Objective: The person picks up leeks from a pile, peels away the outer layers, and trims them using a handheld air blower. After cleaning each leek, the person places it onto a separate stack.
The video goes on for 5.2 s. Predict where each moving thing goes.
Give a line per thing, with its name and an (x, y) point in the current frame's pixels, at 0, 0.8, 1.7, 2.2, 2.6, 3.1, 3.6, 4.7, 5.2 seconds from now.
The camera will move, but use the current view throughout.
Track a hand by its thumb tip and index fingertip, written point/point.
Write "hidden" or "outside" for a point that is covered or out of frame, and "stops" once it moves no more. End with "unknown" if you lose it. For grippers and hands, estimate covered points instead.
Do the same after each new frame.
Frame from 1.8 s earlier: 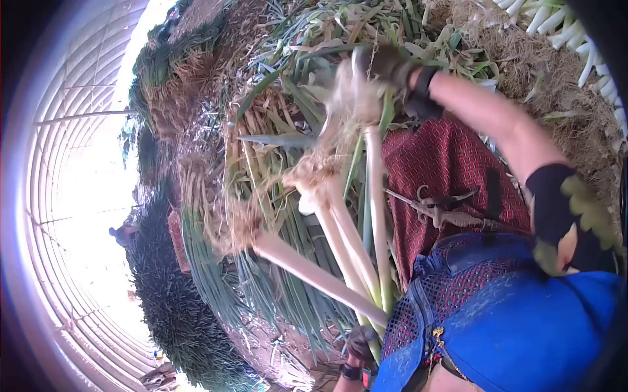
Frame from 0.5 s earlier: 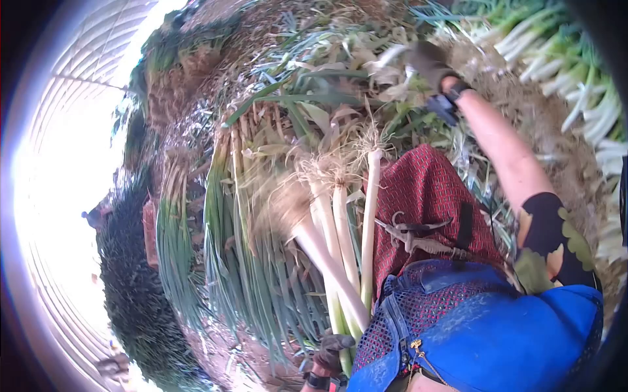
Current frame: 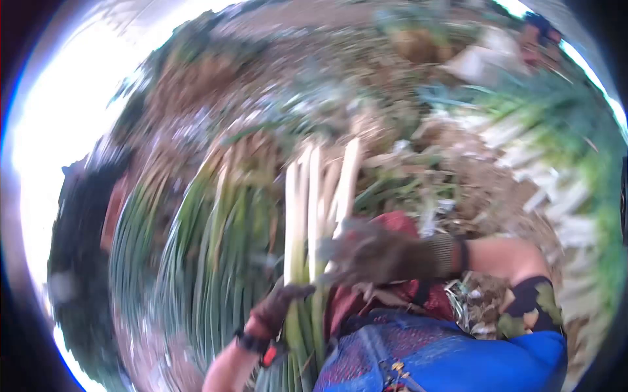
bunch of peeled leeks: (309, 269) (383, 213) hidden (607, 244) hidden hidden hidden hidden hidden
handheld air blower gun: (367, 288) (367, 288) (367, 288) (367, 288) (367, 288) (374, 290) (300, 262) (296, 195) (298, 191)
thin leek: hidden hidden hidden hidden hidden hidden hidden (256, 214) (269, 270)
left hand: (307, 291)/(318, 287) (375, 284)/(365, 249) (414, 254)/(418, 201) (368, 243)/(368, 216) (351, 261)/(349, 241) (331, 291)/(327, 281) (284, 245)/(285, 233) (261, 236)/(248, 231) (276, 275)/(263, 270)
right hand: (355, 268)/(323, 261) (360, 254)/(363, 239) unknown

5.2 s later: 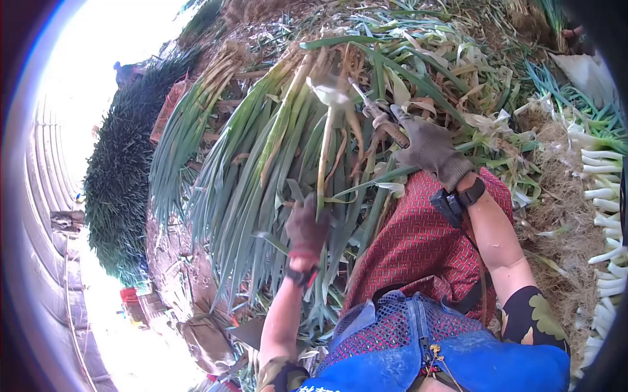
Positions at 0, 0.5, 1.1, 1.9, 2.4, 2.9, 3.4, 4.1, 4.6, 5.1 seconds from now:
handheld air blower gun: (381, 120) (389, 119) (381, 137) (392, 171) (374, 150) (394, 116) (377, 148) (380, 154) (378, 134) (374, 119)
thin leek: (320, 201) (220, 244) outside hidden hidden hidden hidden hidden hidden hidden
leek with green leaves: hidden hidden hidden hidden hidden (342, 127) (338, 130) (332, 141) (346, 136) (340, 131)
torn leek leaf piece: hidden hidden hidden hidden hidden hidden hidden (317, 126) (308, 110) (331, 58)
left hand: (326, 209)/(314, 199) (222, 244)/(214, 243) outside (272, 361)/(267, 352) (215, 295)/(206, 284) (340, 134)/(319, 119) (345, 150)/(332, 132) (310, 137)/(328, 141) (271, 104)/(272, 105) (344, 145)/(331, 134)
right hand: (401, 152)/(398, 106) (402, 147)/(395, 106) (390, 159)/(379, 129) (408, 206)/(401, 158) (388, 183)/(390, 138) (408, 139)/(410, 114) (391, 172)/(389, 140) (398, 176)/(393, 151) (387, 147)/(392, 138) (381, 122)/(389, 120)

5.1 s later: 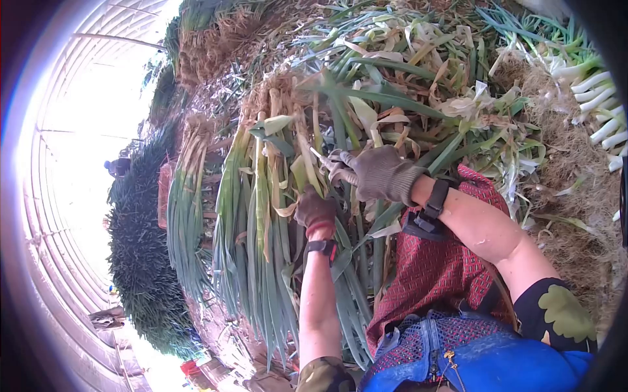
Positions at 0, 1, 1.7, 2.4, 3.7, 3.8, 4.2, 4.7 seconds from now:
handheld air blower gun: (341, 171) (338, 178) (376, 98) (337, 184) (335, 169) (337, 170) (338, 132) (346, 181)
leek with green leaves: (315, 191) (331, 236) (260, 134) (322, 162) stops
leek with green leaves: hidden hidden hidden (294, 191) (321, 220) (320, 227) (299, 223) (312, 183)
left hand: (328, 196)/(311, 189) (343, 240)/(328, 234) (292, 127)/(284, 121) (316, 184)/(309, 182) (330, 229)/(326, 226) (332, 233)/(327, 230) (324, 216)/(320, 214) (327, 175)/(318, 173)
right hand: (348, 173)/(357, 163) (344, 183)/(350, 168) (390, 148)/(378, 96) (351, 197)/(339, 169) (340, 178)/(345, 161) (340, 177)/(344, 157) (354, 162)/(349, 128) (364, 190)/(355, 166)

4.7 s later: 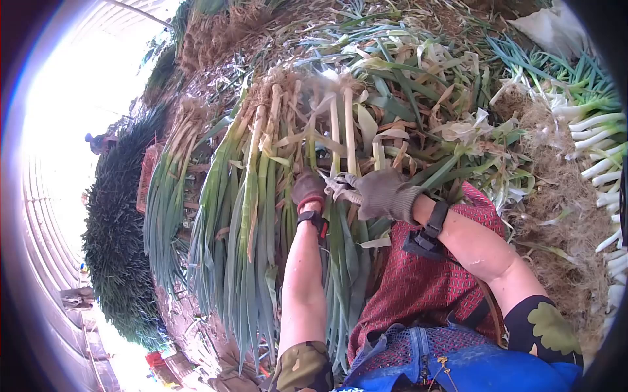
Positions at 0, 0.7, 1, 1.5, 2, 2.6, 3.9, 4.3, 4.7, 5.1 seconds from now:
handheld air blower gun: (342, 189) (348, 170) (346, 163) (327, 173) (325, 191) (330, 220) (334, 209) (322, 198) (314, 191) (319, 174)
slender leek with green leaves: (312, 167) (319, 214) (325, 213) (328, 234) (332, 257) stops
leek with green leaves: hidden hidden hidden hidden (288, 185) (290, 204) (308, 254) (319, 271) (321, 263) (282, 233)
left hand: (320, 180)/(311, 177) (330, 216)/(319, 212) (334, 224)/(322, 217) (348, 235)/(337, 225) (297, 193)/(284, 185) (292, 218)/(285, 211) (303, 275)/(303, 256) (317, 295)/(314, 277) (329, 277)/(323, 264) (296, 239)/(293, 222)
right hand: (360, 200)/(353, 174) (353, 180)/(359, 166) (349, 169)/(353, 152) (346, 192)/(344, 167) (340, 203)/(337, 178) (346, 226)/(342, 205) (343, 221)/(347, 203) (330, 210)/(334, 195) (325, 203)/(321, 178) (337, 195)/(329, 156)

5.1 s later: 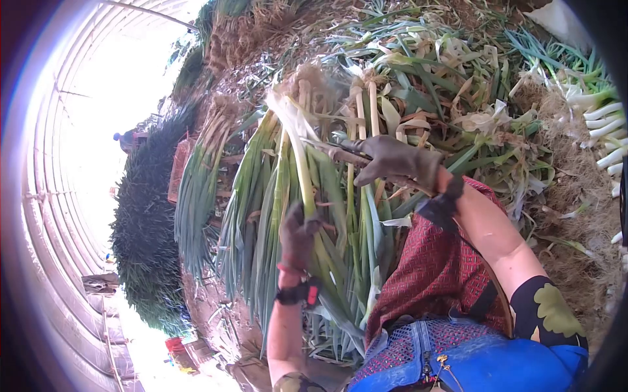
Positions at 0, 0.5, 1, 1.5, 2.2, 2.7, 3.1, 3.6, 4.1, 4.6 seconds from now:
handheld air blower gun: (343, 154) (390, 121) (388, 149) (382, 161) (391, 158) (377, 169) (373, 182) (377, 189) (394, 191) (397, 218)
leek with green leaves: (310, 211) (401, 171) stops
thin leek: hidden hidden hidden hidden (336, 128) (202, 107) (126, 353) outside outside outside
left hand: (322, 213)/(320, 199) (337, 139)/(337, 135) (331, 124)/(325, 124) (322, 174)/(319, 168) (332, 111)/(327, 114) (199, 105)/(204, 103) (117, 367)/(113, 368) outside outside outside
right hand: (359, 172)/(353, 140) (406, 158)/(400, 105) (411, 178)/(399, 127) (404, 190)/(392, 144) (414, 185)/(402, 139) (394, 197)/(378, 152) (392, 203)/(372, 167) (387, 210)/(370, 183) (398, 211)/(384, 184) (400, 237)/(387, 205)

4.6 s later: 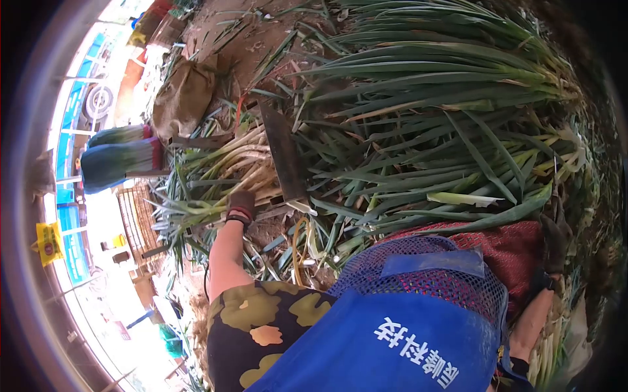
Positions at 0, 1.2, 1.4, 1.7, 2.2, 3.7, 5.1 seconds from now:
handheld air blower gun: (555, 211) (565, 123) (568, 130) (569, 152) (567, 168) (560, 159) (563, 146)
thick leek with green leaves: hidden (547, 82) (549, 88) (552, 109) (529, 135) (523, 128) (563, 179)
left hand: (249, 201)/(249, 200) (538, 84)/(536, 71) (540, 90)/(537, 78) (542, 112)/(537, 96) (521, 139)/(515, 129) (521, 130)/(517, 114) (536, 96)/(535, 84)
right hand: (547, 217)/(556, 197) (561, 145)/(568, 133) (562, 149)/(569, 137) (566, 172)/(571, 162) (562, 187)/(564, 178) (554, 175)/(559, 160) (557, 170)/(564, 155)

